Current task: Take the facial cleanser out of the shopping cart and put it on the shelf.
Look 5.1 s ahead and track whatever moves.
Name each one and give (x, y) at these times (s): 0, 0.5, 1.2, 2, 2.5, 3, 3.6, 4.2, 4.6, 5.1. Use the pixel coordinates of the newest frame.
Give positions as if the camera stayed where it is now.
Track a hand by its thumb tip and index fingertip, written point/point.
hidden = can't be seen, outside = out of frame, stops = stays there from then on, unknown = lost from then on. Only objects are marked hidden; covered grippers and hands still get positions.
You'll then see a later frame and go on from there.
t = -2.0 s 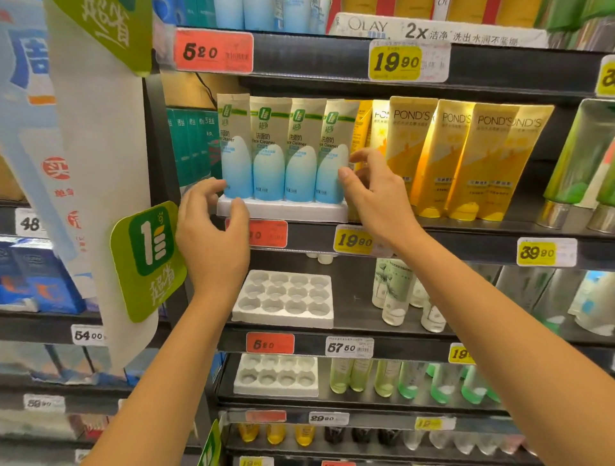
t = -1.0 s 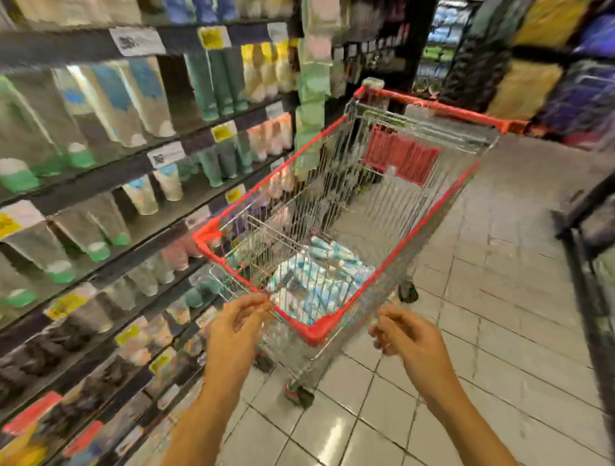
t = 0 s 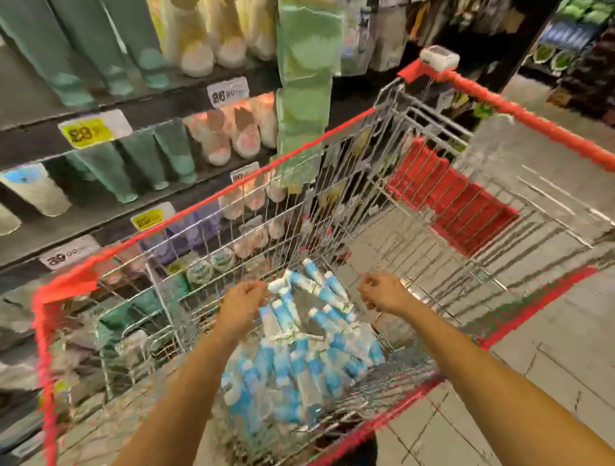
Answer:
white and blue facial cleanser tube: hidden hidden (324, 355) (314, 282) (301, 207) (196, 365) hidden hidden hidden hidden
white and blue facial cleanser tube: hidden hidden (263, 358) (283, 302) (242, 261) outside hidden hidden hidden hidden
left hand: (263, 289)/(270, 290) (263, 352)/(260, 353) (268, 353)/(255, 343) (297, 308)/(275, 296) (254, 285)/(216, 277) outside unknown
right hand: (362, 286)/(364, 297) (331, 340)/(330, 337) (320, 377)/(327, 362) (313, 291)/(312, 291) (299, 227)/(281, 225) (204, 360)/(171, 354) unknown

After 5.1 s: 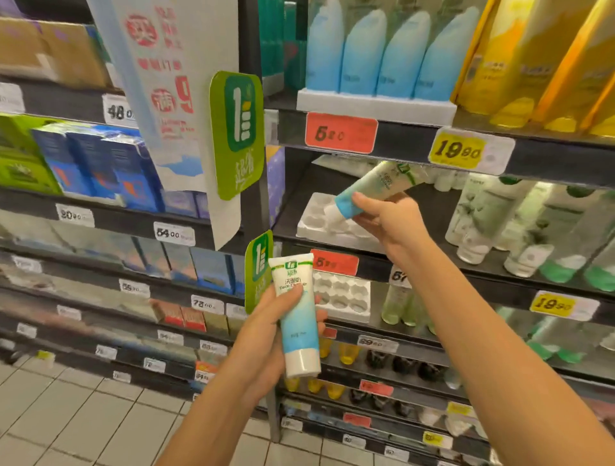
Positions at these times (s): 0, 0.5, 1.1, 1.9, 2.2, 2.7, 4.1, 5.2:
white and blue facial cleanser tube: (373, 190) (346, 179) (338, 180) (345, 181) (342, 182) (346, 182) hidden hidden
white and blue facial cleanser tube: (298, 315) (300, 310) (295, 312) (309, 307) (310, 306) (313, 257) (332, 188) (325, 186)
left hand: (306, 291)/(311, 280) (307, 290)/(311, 277) (303, 292)/(306, 277) (318, 286)/(317, 271) (320, 288)/(319, 271) (351, 250)/(316, 233) (351, 198)/(320, 179) (380, 430)/(395, 430)
right hand: (351, 196)/(364, 187) (329, 186)/(345, 182) (329, 185)/(346, 171) (332, 194)/(347, 173) (329, 197)/(343, 183) (382, 233)/(388, 220) (409, 244)/(411, 226) outside

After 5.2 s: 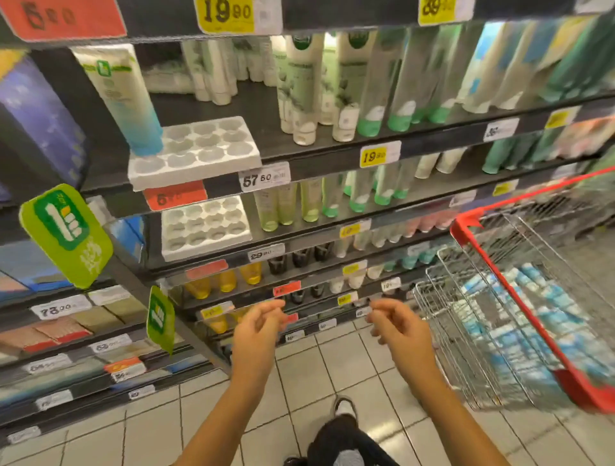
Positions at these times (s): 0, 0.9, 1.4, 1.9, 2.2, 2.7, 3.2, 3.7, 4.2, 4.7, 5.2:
white and blue facial cleanser tube: hidden hidden hidden hidden hidden (592, 326) outside (598, 253) (368, 269) (204, 121) (152, 112)
white and blue facial cleanser tube: hidden hidden hidden hidden hidden (539, 312) outside (514, 294) (286, 335) (165, 252) (146, 239)
left hand: (284, 316)/(294, 309) outside outside (534, 330)/(539, 325) (531, 344)/(515, 345) (551, 312)/(547, 320) outside (525, 287)/(510, 286) (296, 331)/(288, 315) (175, 252)/(179, 242) (153, 237)/(158, 227)
right hand: (381, 322)/(375, 316) outside outside (575, 343)/(571, 339) (557, 354)/(554, 343) (593, 320)/(601, 317) outside outside/(584, 264) (383, 285)/(346, 261) (181, 156)/(195, 124) (125, 132)/(145, 108)

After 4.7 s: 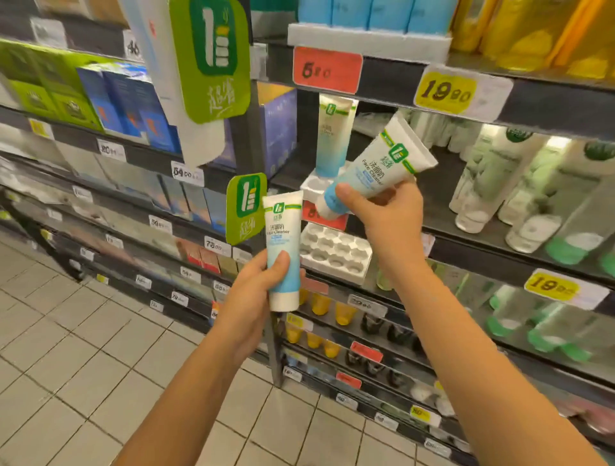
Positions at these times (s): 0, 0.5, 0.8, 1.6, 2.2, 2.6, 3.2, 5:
white and blue facial cleanser tube: (373, 169) (339, 145) (328, 142) stops
white and blue facial cleanser tube: (283, 251) (274, 223) (274, 214) (318, 181) (390, 135) (365, 130) (352, 133) hidden
left hand: (289, 255)/(297, 249) (284, 235)/(293, 230) (288, 229)/(297, 225) (336, 227)/(334, 200) (329, 182)/(311, 164) (325, 181)/(309, 164) (325, 181)/(309, 164) outside
right hand: (338, 188)/(363, 169) (315, 155)/(339, 142) (315, 149)/(336, 134) (331, 199)/(339, 185) (397, 143)/(422, 141) (373, 131)/(391, 132) (354, 130)/(372, 133) outside

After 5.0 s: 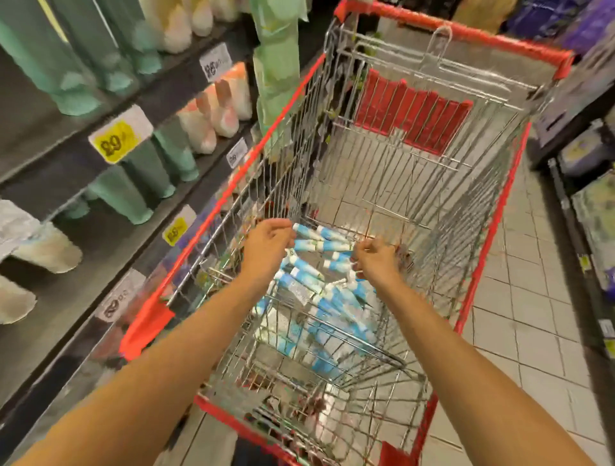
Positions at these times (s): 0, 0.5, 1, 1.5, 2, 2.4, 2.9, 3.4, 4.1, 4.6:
white and blue facial cleanser tube: hidden hidden hidden (338, 277) (357, 217) (344, 235) outside hidden hidden hidden
white and blue facial cleanser tube: hidden hidden (263, 293) (288, 272) (314, 217) (263, 243) outside hidden hidden hidden
right hand: (355, 252)/(355, 253) (349, 299)/(354, 296) (352, 316)/(355, 303) (344, 281)/(347, 283) (369, 223)/(366, 222) (360, 208)/(346, 218) (58, 418)/(59, 426) unknown

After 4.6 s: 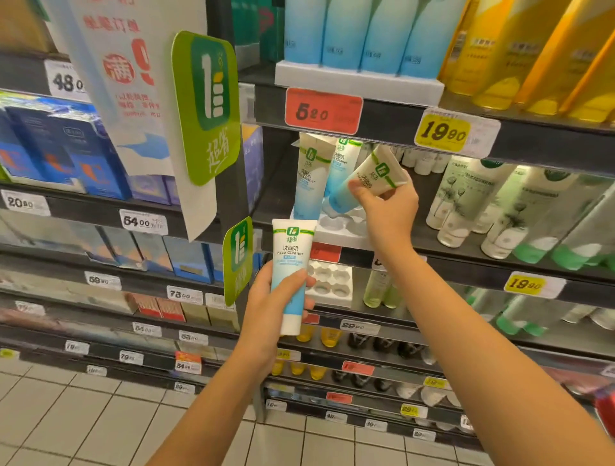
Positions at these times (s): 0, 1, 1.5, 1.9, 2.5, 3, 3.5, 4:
white and blue facial cleanser tube: (365, 183) (343, 175) (342, 171) (342, 171) (342, 171) hidden hidden hidden
white and blue facial cleanser tube: (290, 276) (289, 276) (309, 263) (342, 238) (365, 185) (341, 183) (340, 185) (338, 180)
left hand: (304, 273)/(301, 256) (302, 274)/(300, 257) (323, 263)/(314, 245) (352, 247)/(336, 230) (318, 219)/(299, 188) (312, 219)/(299, 188) (307, 223)/(295, 198) (360, 325)/(368, 320)
right hand: (351, 180)/(375, 166) (337, 169)/(365, 147) (345, 187)/(359, 176) (347, 223)/(348, 212) (364, 171)/(378, 168) (330, 172)/(349, 163) (330, 180)/(348, 167) (471, 353)/(462, 353)

